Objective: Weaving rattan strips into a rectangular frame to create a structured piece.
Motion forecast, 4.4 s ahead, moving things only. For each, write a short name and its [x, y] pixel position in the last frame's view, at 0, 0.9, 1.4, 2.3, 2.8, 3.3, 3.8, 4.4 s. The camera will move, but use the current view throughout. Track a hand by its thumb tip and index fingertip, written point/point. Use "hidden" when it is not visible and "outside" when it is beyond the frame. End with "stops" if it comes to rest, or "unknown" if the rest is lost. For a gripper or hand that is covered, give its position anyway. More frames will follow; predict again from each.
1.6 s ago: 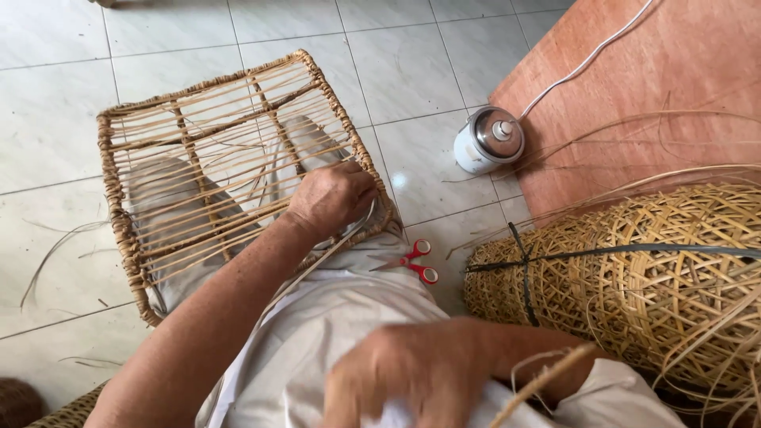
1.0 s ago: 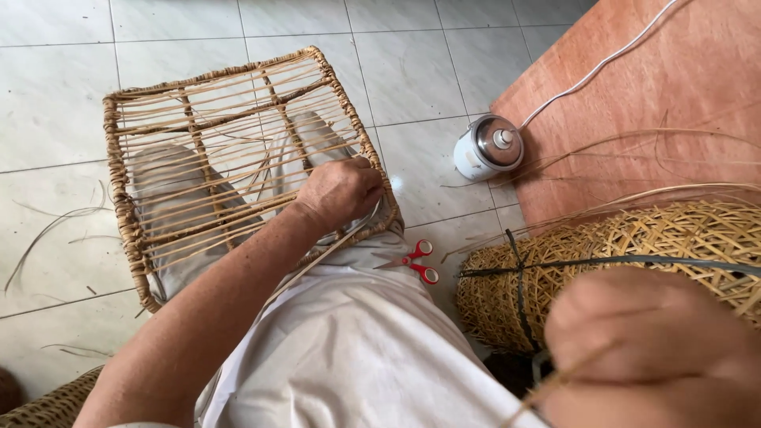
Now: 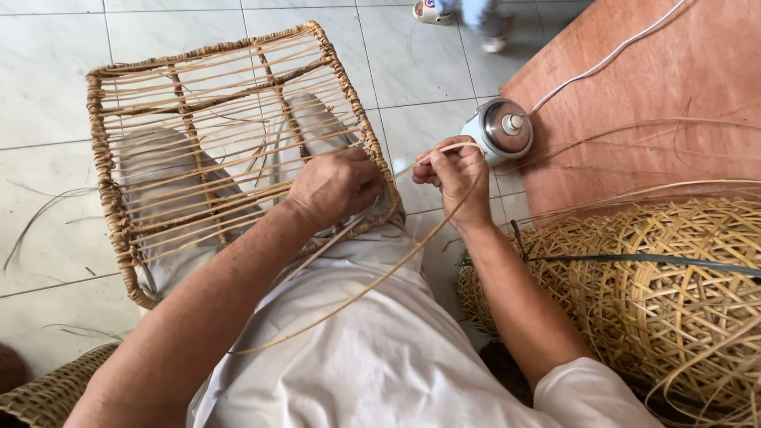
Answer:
long thin rattan strip: [339, 307] [379, 364] [393, 365] [369, 321] [376, 336] [386, 343] [392, 343] [400, 349]
left hand: [379, 188]/[367, 183] [382, 183]/[373, 179] [383, 182]/[374, 178] [376, 178]/[371, 179] [374, 177]/[372, 179] [375, 175]/[370, 181] [377, 172]/[365, 178] [383, 177]/[369, 179]
right hand: [436, 149]/[442, 146] [410, 174]/[424, 174] [403, 176]/[419, 176] [399, 175]/[409, 171] [375, 189]/[380, 167] [405, 174]/[388, 163] [406, 158]/[382, 156] [421, 210]/[416, 217]

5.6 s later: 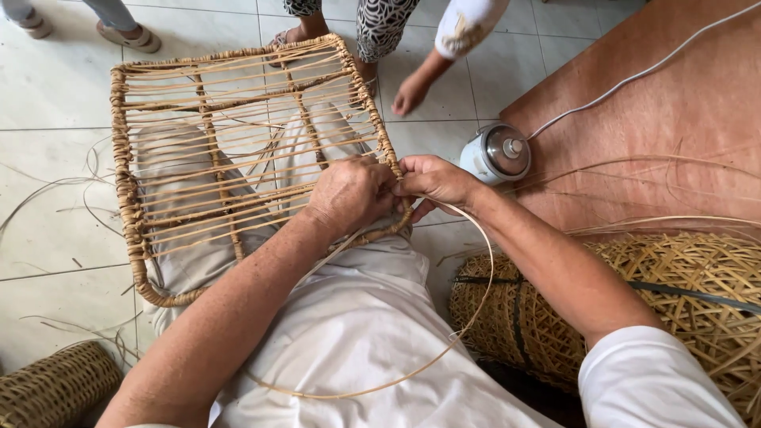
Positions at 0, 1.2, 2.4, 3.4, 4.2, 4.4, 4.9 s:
long thin rattan strip: [398, 380] [389, 388] [375, 370] [361, 378] [370, 371] [368, 367] [389, 387]
red-handled scissors: hidden hidden [449, 119] [290, 167] [213, 343] [194, 376] hidden
left hand: [389, 198]/[384, 191] [407, 282]/[410, 274] [364, 132]/[363, 110] [274, 182]/[286, 195] [201, 333]/[203, 325] [293, 255]/[294, 248] [378, 194]/[373, 197]

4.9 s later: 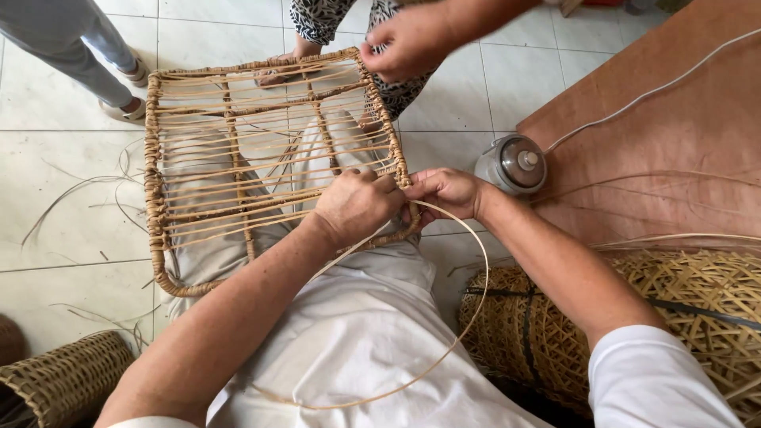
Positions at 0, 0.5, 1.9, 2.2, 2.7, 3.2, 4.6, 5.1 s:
long thin rattan strip: [398, 389] [404, 386] [378, 321] [383, 327] [385, 324] [371, 302] [396, 333] [339, 255]
left hand: [395, 198]/[390, 200] [409, 212]/[393, 212] [402, 204]/[389, 202] [402, 198]/[391, 200] [401, 199]/[395, 201] [394, 207]/[394, 200] [393, 206]/[394, 202] [155, 255]/[152, 269]
right hand: [409, 191]/[405, 195] [408, 190]/[403, 194] [429, 186]/[426, 189] [423, 188]/[424, 194] [419, 184]/[415, 181] [411, 184]/[398, 172] [401, 196]/[396, 178] [403, 195]/[397, 179]

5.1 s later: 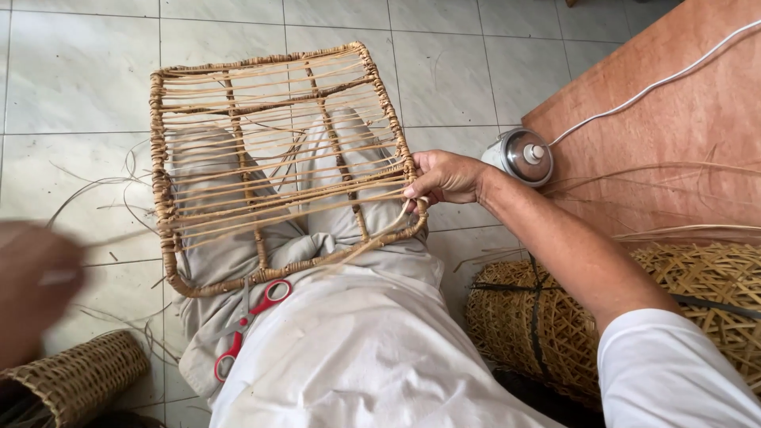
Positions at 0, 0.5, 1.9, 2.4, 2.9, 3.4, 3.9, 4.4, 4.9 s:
long thin rattan strip: [345, 256] [338, 213] [447, 179] [214, 297] [218, 279] [239, 272] [390, 209] [348, 231] [317, 243]
left hand: [162, 256]/[159, 270] [138, 267]/[137, 250] [435, 199]/[426, 193] [365, 211]/[363, 208] [355, 231]/[349, 226] [369, 216]/[363, 203] [367, 238]/[367, 229] [286, 266]/[299, 262] [226, 285]/[242, 279]
right hand: [409, 195]/[402, 179] [410, 196]/[404, 180] [408, 205]/[421, 178] [415, 192]/[431, 180] [415, 190]/[430, 177] [416, 188]/[430, 179] [418, 190]/[434, 183] [423, 189]/[434, 181] [432, 188]/[433, 177]

